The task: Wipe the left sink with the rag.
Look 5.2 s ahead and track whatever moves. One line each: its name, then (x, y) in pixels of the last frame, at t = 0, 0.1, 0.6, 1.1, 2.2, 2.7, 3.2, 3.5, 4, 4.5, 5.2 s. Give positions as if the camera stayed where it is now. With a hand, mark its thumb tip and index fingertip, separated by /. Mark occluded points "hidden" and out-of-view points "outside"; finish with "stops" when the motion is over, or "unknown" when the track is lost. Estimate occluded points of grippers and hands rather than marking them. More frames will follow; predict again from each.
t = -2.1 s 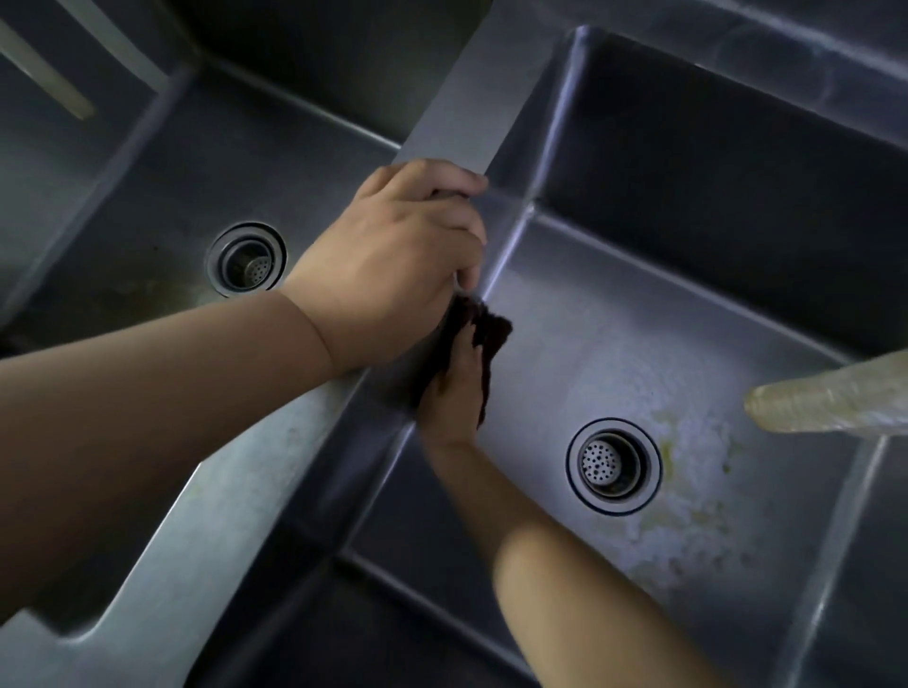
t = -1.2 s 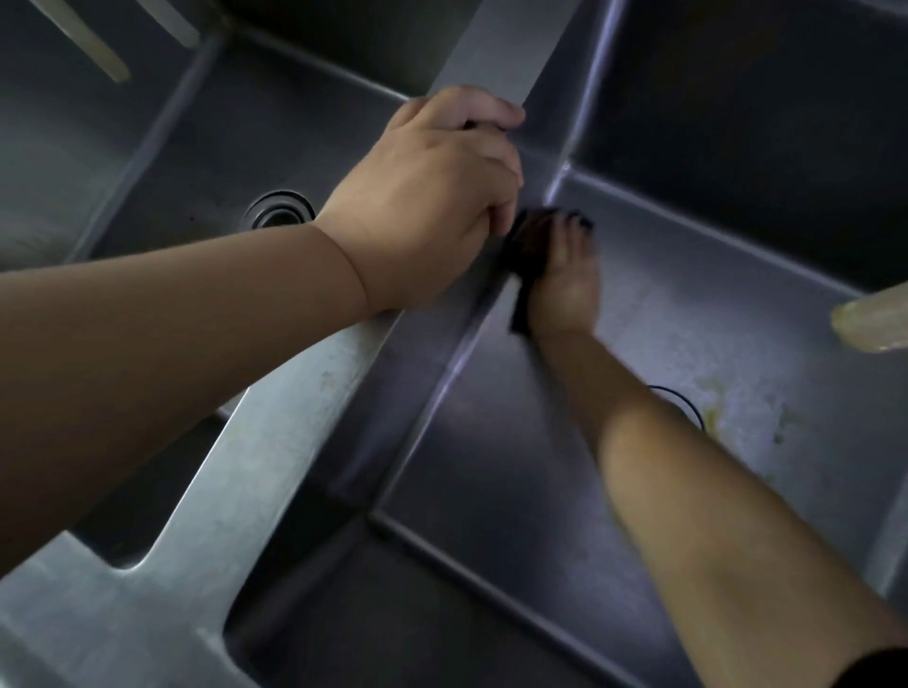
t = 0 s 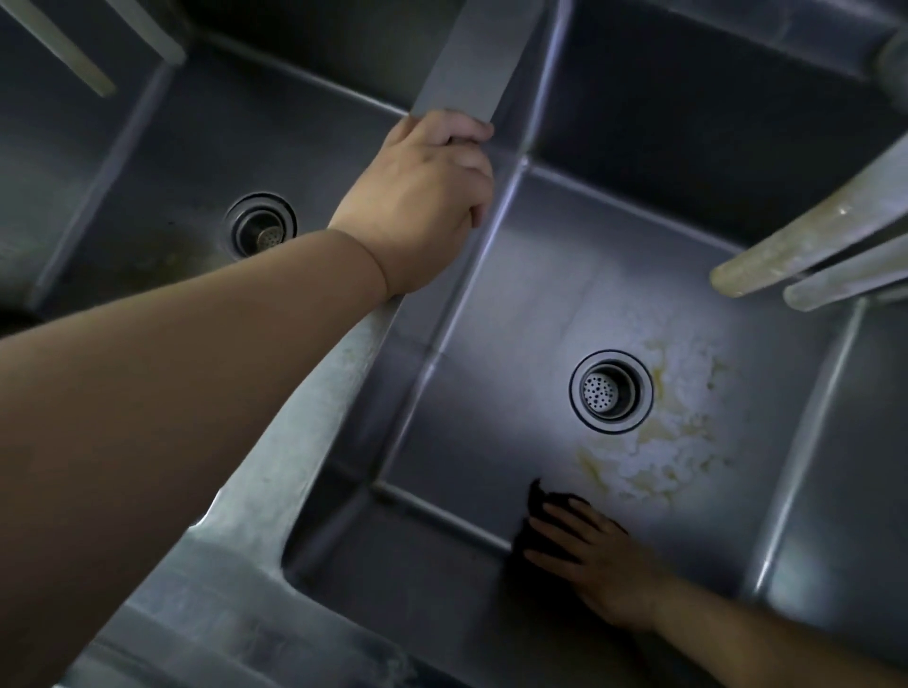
dark brown rag: (560, 532) (540, 513) (595, 264) (538, 297) (635, 247) (769, 320) (560, 290) (751, 376) (575, 256) (723, 292) (640, 455)
left hand: (464, 200)/(471, 224) (463, 199)/(472, 224) (466, 205)/(476, 225) (492, 218)/(491, 229) (525, 438)/(498, 337) (527, 446)/(500, 339) (524, 445)/(500, 341) (527, 453)/(503, 342) (526, 449)/(499, 340) (532, 455)/(504, 343) (533, 457)/(503, 342)
right hand: (576, 576)/(527, 544) (533, 559)/(496, 518) (568, 281)/(574, 236) (494, 312)/(515, 263) (604, 261)/(615, 219) (724, 301)/(773, 287) (534, 306)/(535, 263) (718, 370)/(753, 334) (538, 263)/(557, 220) (691, 297)/(716, 255) (605, 475)/(611, 427)

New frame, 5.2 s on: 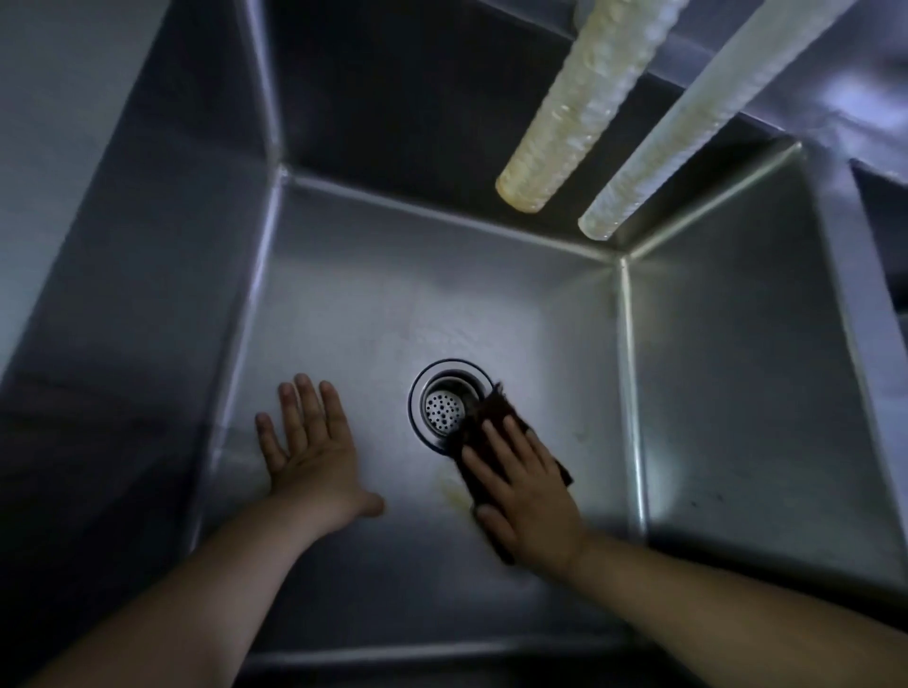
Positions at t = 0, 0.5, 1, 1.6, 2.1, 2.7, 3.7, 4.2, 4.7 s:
dark brown rag: (504, 461) (465, 343) (504, 463) (381, 530) (546, 410) (536, 429) (606, 442) (616, 408) (628, 369)
left hand: (390, 514)/(306, 383) (389, 520)/(306, 384) (398, 532)/(309, 384) (381, 468)/(322, 381) (403, 511)/(325, 384) (440, 507)/(436, 395) (456, 540)/(448, 406) (455, 544)/(447, 408) (446, 537)/(437, 410)
right hand: (476, 499)/(466, 442) (432, 371)/(438, 316) (504, 508)/(486, 453) (375, 615)/(351, 530) (526, 448)/(537, 390) (496, 434)/(534, 394) (582, 445)/(615, 419) unknown

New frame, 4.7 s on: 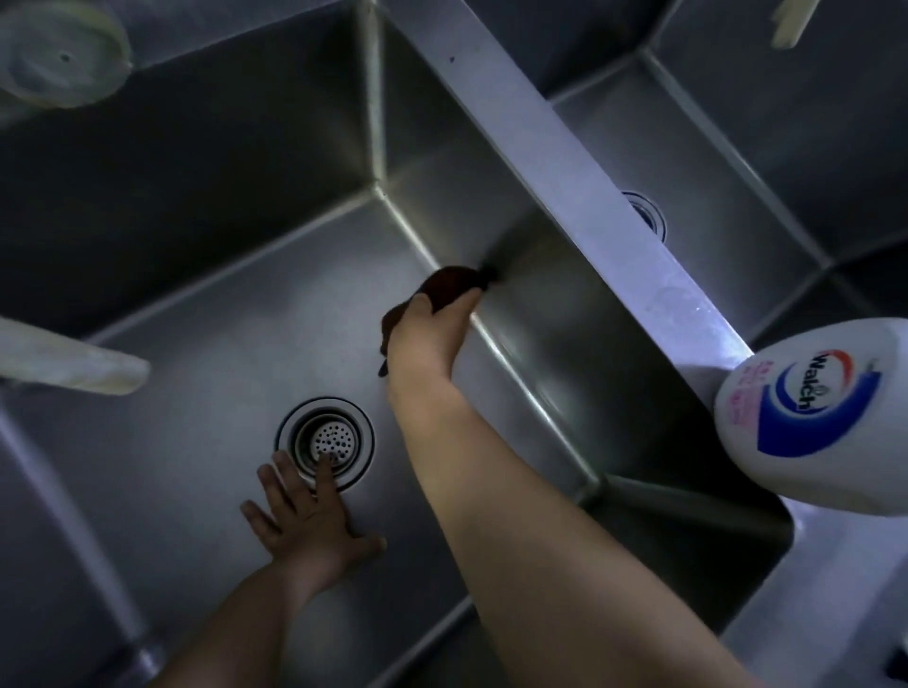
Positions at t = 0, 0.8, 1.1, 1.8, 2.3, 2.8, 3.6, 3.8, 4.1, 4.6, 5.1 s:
dark brown rag: (430, 302) (420, 407) (426, 383) (536, 472) (378, 630) (406, 590) (239, 619) (274, 625) (396, 583) (422, 577) (408, 567)
left hand: (387, 548)/(314, 456) (413, 402)/(408, 365) (465, 392)/(458, 339) (559, 518)/(586, 475) outside/(424, 651) (403, 658)/(429, 607) (295, 643)/(262, 570) outside/(318, 593) (408, 652)/(427, 590) (352, 610)/(353, 529) outside
right hand: (428, 300)/(485, 288) (530, 455)/(534, 442) (569, 504)/(564, 500) (595, 440)/(574, 420) (569, 462)/(568, 456) (553, 465)/(558, 463) (544, 478)/(556, 480) (543, 481)/(556, 486) (546, 482)/(556, 483) (538, 523)/(534, 504) (373, 599)/(410, 497)

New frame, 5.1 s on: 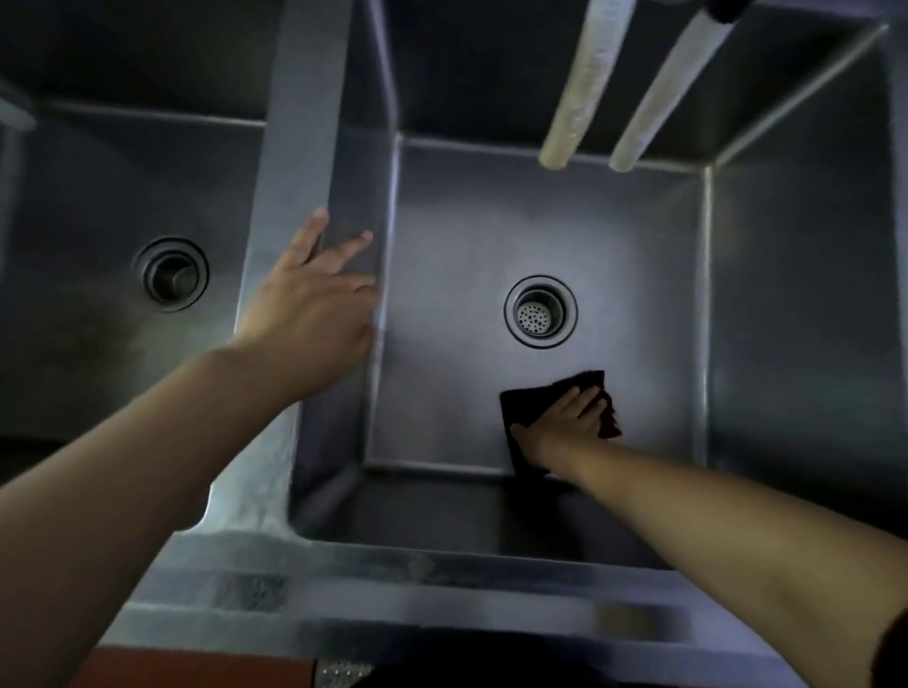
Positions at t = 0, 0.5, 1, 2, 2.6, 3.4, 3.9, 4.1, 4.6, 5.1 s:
dark brown rag: (558, 418) (409, 415) (510, 483) (423, 349) (483, 244) (548, 241) (423, 223) (439, 172) (646, 216) (555, 367)
left hand: (370, 323)/(369, 301) (354, 302)/(374, 304) (345, 301)/(370, 301) (352, 297)/(364, 306) (352, 290)/(354, 309) (350, 289)/(352, 307) (350, 296)/(353, 313) (356, 295)/(361, 304) (364, 292)/(379, 275) (360, 291)/(377, 274)
right hand: (511, 423)/(577, 386) (409, 441)/(374, 423) (515, 478)/(480, 466) (417, 396)/(391, 363) (458, 280)/(453, 241) (511, 258)/(529, 219) (399, 257)/(392, 211) (412, 195)/(411, 150) (614, 228)/(636, 194) (533, 407)/(529, 362)

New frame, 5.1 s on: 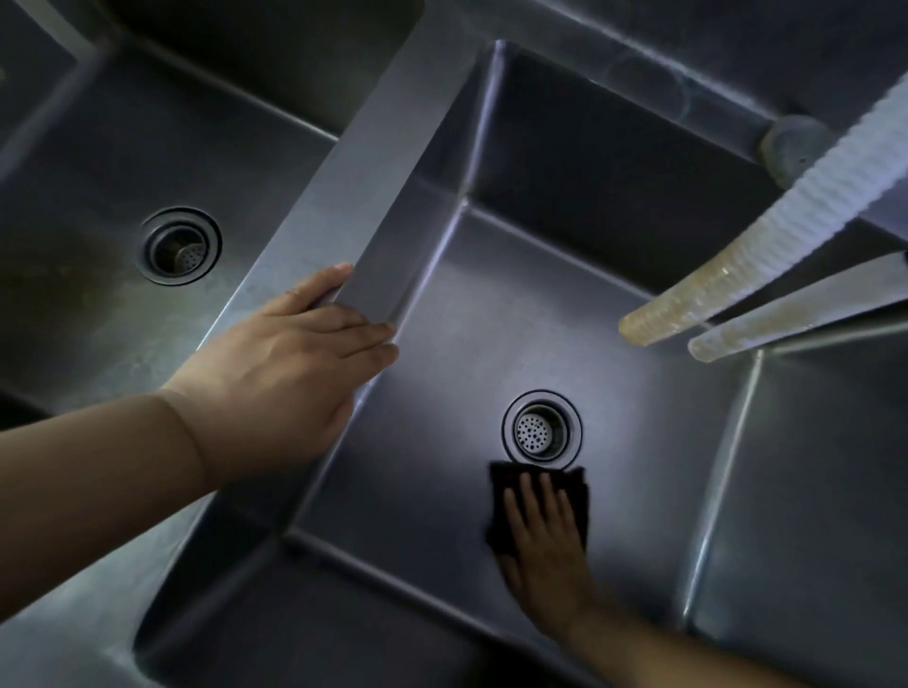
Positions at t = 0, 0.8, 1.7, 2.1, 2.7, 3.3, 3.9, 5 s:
dark brown rag: (539, 511) (625, 443) (644, 465) (507, 302) (653, 344) (613, 584) (614, 474) (540, 558)
left hand: (353, 376)/(382, 356) (356, 387)/(383, 336) (419, 526)/(420, 403) (415, 523)/(416, 400) (420, 528)/(415, 401) (421, 536)/(412, 400) (421, 535)/(414, 399) (323, 557)/(336, 524)
right hand: (498, 544)/(512, 488) (577, 457)/(602, 408) (611, 491)/(628, 438) (468, 324)/(486, 277) (621, 351)/(649, 313) (554, 554)/(626, 550) (562, 462)/(612, 434) (546, 581)/(527, 522)

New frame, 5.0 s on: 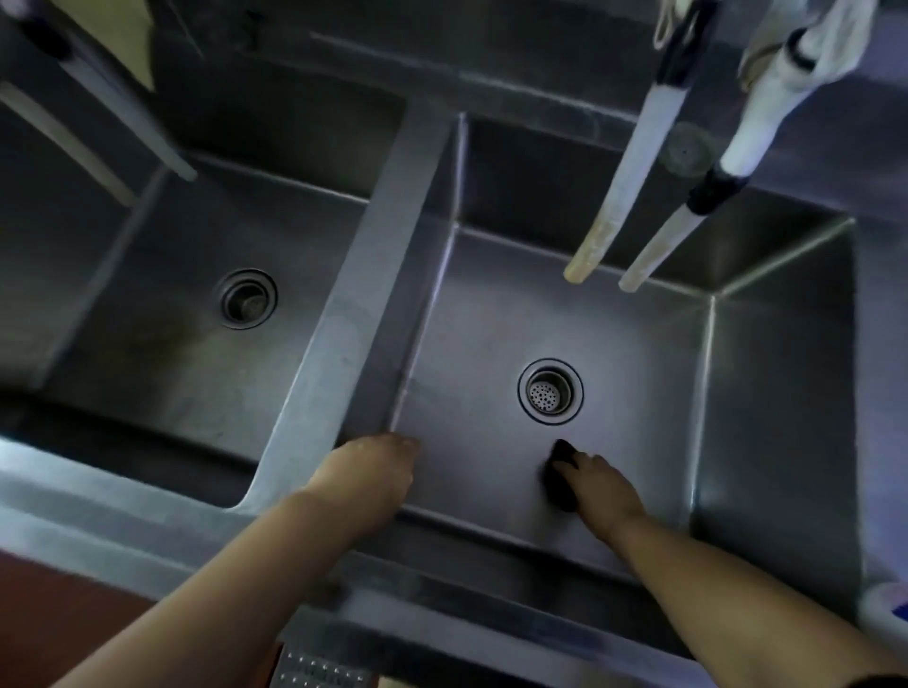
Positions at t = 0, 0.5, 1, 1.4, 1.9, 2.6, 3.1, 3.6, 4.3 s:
dark brown rag: (562, 475) (426, 385) (131, 357) (227, 417) (322, 320) (323, 272) (280, 316) (237, 231) (347, 242)
left hand: (407, 469)/(409, 454) (226, 490)/(256, 429) outside outside/(18, 334) (137, 326)/(170, 305) (182, 329)/(201, 295) (93, 321)/(100, 285) (104, 286)/(109, 254) (93, 282)/(99, 271)
right hand: (568, 490)/(547, 452) (427, 396)/(409, 330) (117, 358)/(127, 303) (206, 444)/(239, 411) (292, 329)/(316, 301) (293, 287)/(311, 254) (270, 305)/(285, 291) (213, 223)/(240, 199) (331, 235)/(363, 219)

